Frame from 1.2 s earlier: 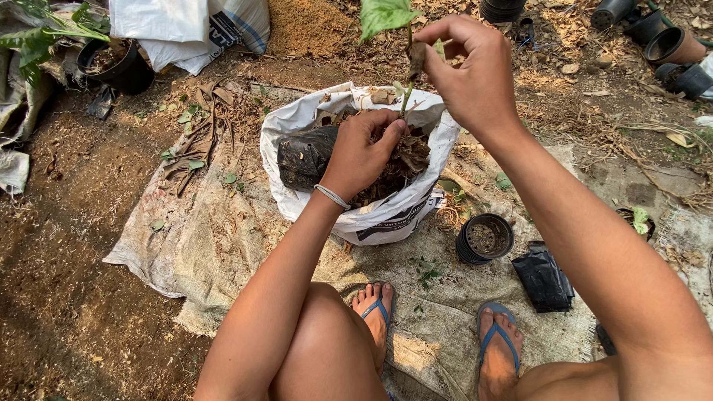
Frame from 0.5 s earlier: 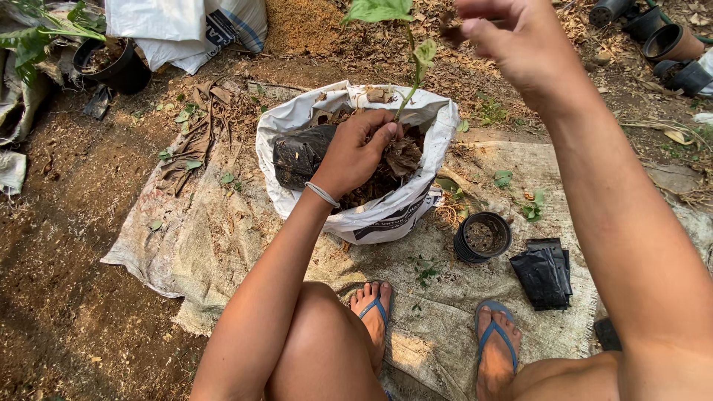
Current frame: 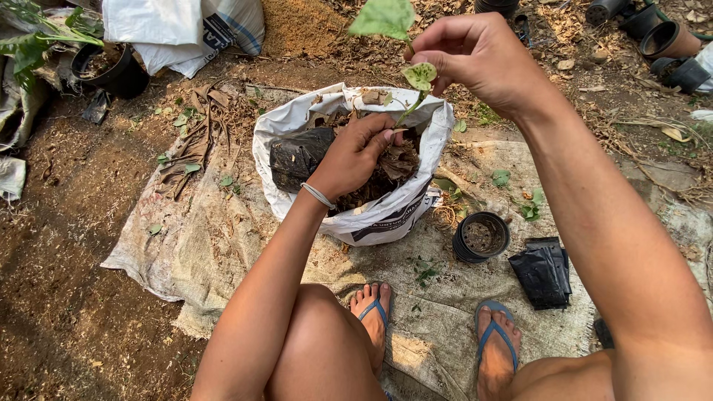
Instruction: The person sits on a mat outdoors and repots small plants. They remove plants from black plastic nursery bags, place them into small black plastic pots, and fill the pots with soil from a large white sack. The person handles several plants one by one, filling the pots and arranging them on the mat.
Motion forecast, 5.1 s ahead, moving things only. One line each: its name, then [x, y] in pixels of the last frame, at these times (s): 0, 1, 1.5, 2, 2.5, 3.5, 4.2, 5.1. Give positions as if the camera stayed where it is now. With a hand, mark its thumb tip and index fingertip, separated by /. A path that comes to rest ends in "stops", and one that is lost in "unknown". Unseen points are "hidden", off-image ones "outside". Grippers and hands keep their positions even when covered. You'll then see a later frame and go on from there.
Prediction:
green leafy seedling with roots: [420, 80] [333, 27] [408, 29] [399, 49] [443, 40] [419, 50] [514, 46] hidden
black plastic nursery bag: [299, 159] [299, 159] [299, 159] [299, 159] [299, 159] [299, 159] [323, 152] [329, 140]
left hand: [394, 134]/[396, 140] [338, 90]/[340, 90] [370, 112]/[363, 115] [383, 119]/[374, 103] [380, 141]/[365, 113] [387, 104]/[387, 126] [323, 126]/[294, 98] [292, 93]/[287, 88]
right hand: [419, 59]/[415, 57] [387, 135]/[383, 130] [387, 64]/[378, 70] [374, 84]/[374, 76] [424, 44]/[417, 42] [432, 36]/[428, 35] outside/[538, 4] [348, 119]/[347, 108]

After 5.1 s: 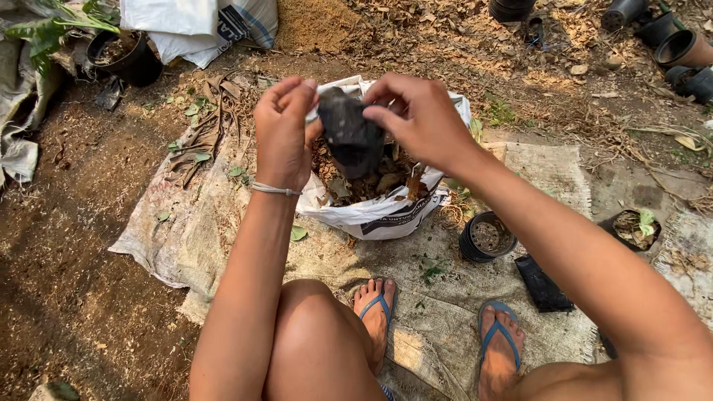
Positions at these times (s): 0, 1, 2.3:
black plastic nursery bag: [351, 131] [385, 72] [379, 62]
left hand: [310, 85]/[304, 80] [338, 84]/[336, 80] [320, 94]/[316, 89]
right hand: [366, 113]/[365, 102] [422, 50]/[416, 43] [470, 36]/[472, 43]

